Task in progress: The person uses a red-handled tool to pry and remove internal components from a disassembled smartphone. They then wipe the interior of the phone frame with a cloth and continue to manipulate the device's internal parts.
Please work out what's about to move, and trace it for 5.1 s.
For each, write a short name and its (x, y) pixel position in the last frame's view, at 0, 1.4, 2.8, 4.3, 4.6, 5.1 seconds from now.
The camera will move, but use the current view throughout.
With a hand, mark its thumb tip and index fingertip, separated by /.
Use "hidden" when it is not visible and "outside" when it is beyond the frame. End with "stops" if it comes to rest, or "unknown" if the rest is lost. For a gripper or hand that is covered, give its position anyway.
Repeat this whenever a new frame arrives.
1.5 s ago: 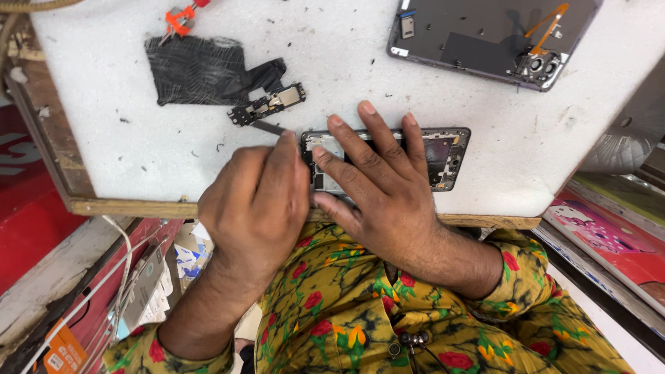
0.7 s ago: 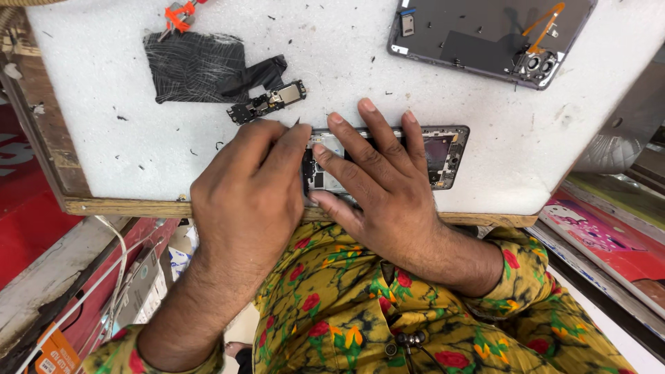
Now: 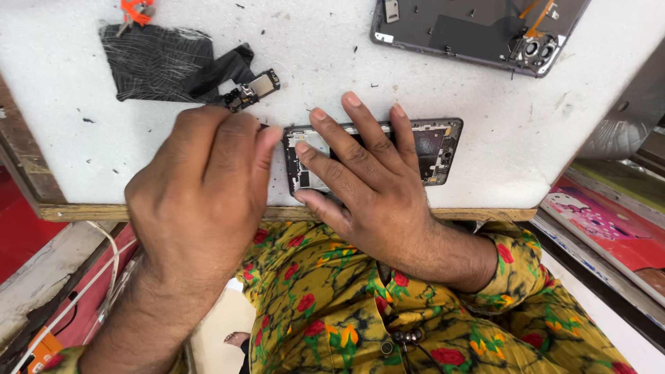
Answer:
smartphone frame with black inner panel: (374, 156) (331, 174) (370, 159) (362, 172) (354, 163) (362, 156)
left hand: (278, 132)/(250, 123) (265, 174)/(256, 158) (285, 141)/(278, 133) (290, 175)/(292, 161) (454, 175)/(457, 158) (474, 161)/(471, 154)
right hand: (303, 196)/(303, 152) (294, 134)/(272, 121) (369, 197)/(389, 166) (419, 176)/(473, 101) (428, 183)/(487, 101) (433, 183)/(487, 103)

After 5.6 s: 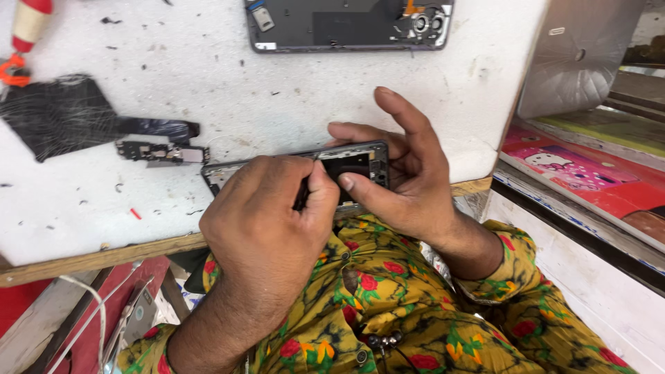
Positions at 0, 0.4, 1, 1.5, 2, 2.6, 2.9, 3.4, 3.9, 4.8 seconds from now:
smartphone frame with black inner panel: (312, 179) (299, 185) stops
left hand: (316, 167)/(305, 172) (250, 178)/(237, 187) (241, 179)/(235, 182) (235, 176)/(232, 180) (234, 184)/(230, 185) (253, 176)/(240, 175) (310, 181)/(300, 186) (331, 184)/(319, 184) (115, 206)/(102, 192) (238, 193)/(217, 181)
right hand: (351, 182)/(384, 96) (345, 180)/(382, 103) (348, 177)/(384, 103) (349, 176)/(381, 101) (348, 179)/(378, 105) stops

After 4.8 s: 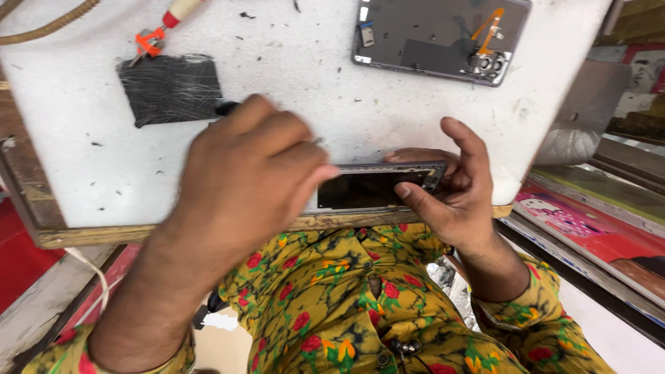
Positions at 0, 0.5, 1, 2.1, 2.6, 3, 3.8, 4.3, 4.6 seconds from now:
smartphone frame with black inner panel: (359, 188) (358, 186) (358, 183) (321, 169) (319, 174) (317, 169) (323, 166) stops
left hand: (324, 183)/(309, 169) (284, 169)/(314, 135) (218, 217)/(215, 215) (291, 192)/(296, 169) (267, 228)/(267, 210) (222, 156)/(206, 137) (233, 129)/(221, 124) (234, 132)/(221, 124) (250, 136)/(238, 129)
right hand: (405, 188)/(445, 122) (409, 183)/(446, 111) (427, 174)/(445, 97) (452, 217)/(386, 75) (397, 183)/(367, 162) (400, 176)/(358, 156) (385, 191)/(367, 158) (382, 187)/(363, 156) (379, 189)/(364, 157)

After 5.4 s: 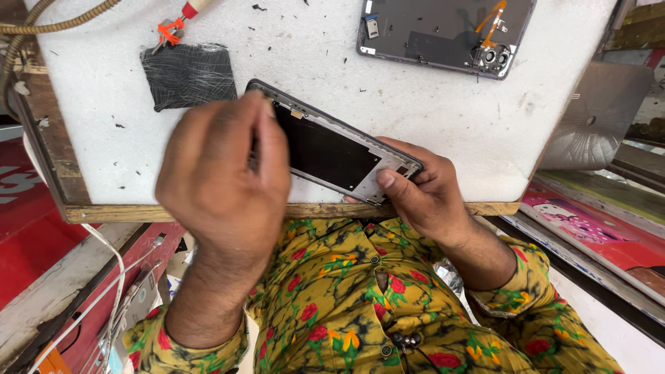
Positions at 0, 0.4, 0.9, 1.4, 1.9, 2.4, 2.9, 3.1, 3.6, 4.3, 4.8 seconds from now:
smartphone frame with black inner panel: (327, 146) (331, 145) (331, 144) (318, 131) (321, 137) (317, 135) (326, 148) (324, 126) (322, 145) (323, 137) (332, 141)
left hand: (270, 106)/(259, 96) (277, 113)/(266, 103) (290, 108)/(281, 102) (345, 144)/(339, 133) (387, 159)/(385, 142) (405, 169)/(403, 157) (253, 100)/(246, 99) (350, 145)/(344, 132) (260, 97)/(251, 102) (327, 130)/(321, 118) (314, 119)/(307, 124)
right hand: (387, 176)/(369, 143) (388, 175)/(366, 142) (390, 176)/(372, 141) (384, 172)/(372, 137) (380, 183)/(376, 140) (379, 190)/(373, 139) stops

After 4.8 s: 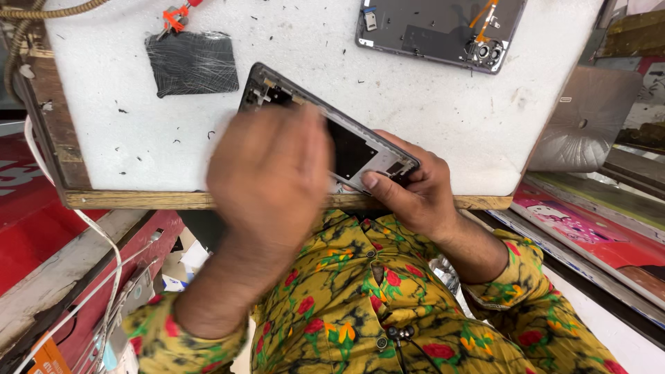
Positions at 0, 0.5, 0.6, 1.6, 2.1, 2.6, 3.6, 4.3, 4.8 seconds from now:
smartphone frame with black inner panel: (330, 133) (324, 130) (325, 132) (326, 123) (298, 134) (263, 154) (266, 152) (264, 141) (275, 148)
left hand: (314, 103)/(307, 107) (313, 102)/(306, 106) (304, 101)/(297, 106) (309, 166)/(302, 161) (298, 193)/(282, 160) (280, 172)/(287, 189) (288, 170)/(287, 189) (291, 164)/(296, 167) (295, 165)/(299, 163)
right hand: (371, 179)/(369, 136) (373, 178)/(370, 136) (372, 179)/(369, 136) (382, 174)/(378, 132) (376, 190)/(352, 139) (358, 180)/(352, 182) (360, 191)/(342, 165) (369, 201)/(344, 158) (369, 201)/(348, 165)

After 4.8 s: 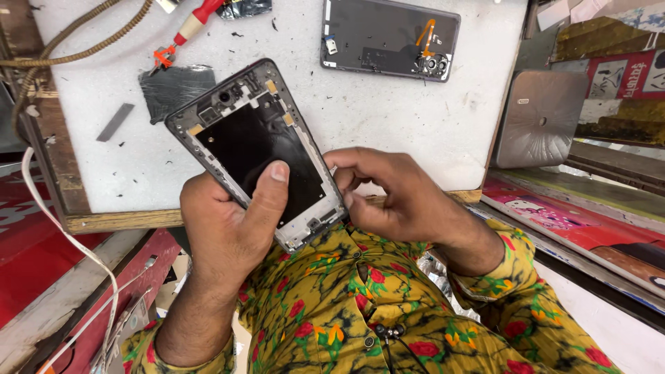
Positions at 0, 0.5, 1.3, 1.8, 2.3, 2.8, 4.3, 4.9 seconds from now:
smartphone frame with black inner panel: (260, 156) (291, 173) (368, 190) (395, 133) (404, 126) (364, 91) (406, 91) (383, 77)
small floral patterned cloth: hidden hidden outside outside outside (381, 147) (352, 156) (413, 128)
left hand: (279, 168)/(283, 168) (307, 180)/(308, 184) (369, 196)/(366, 191) outside outside (388, 163)/(417, 130) (328, 168)/(339, 144) (390, 182)/(397, 159)
right hand: (349, 197)/(327, 166) (334, 130)/(337, 127) (456, 154)/(333, 95) (447, 88)/(373, 82) (463, 81)/(385, 64) (412, 60)/(346, 34) (469, 62)/(387, 12) (453, 59)/(378, 14)

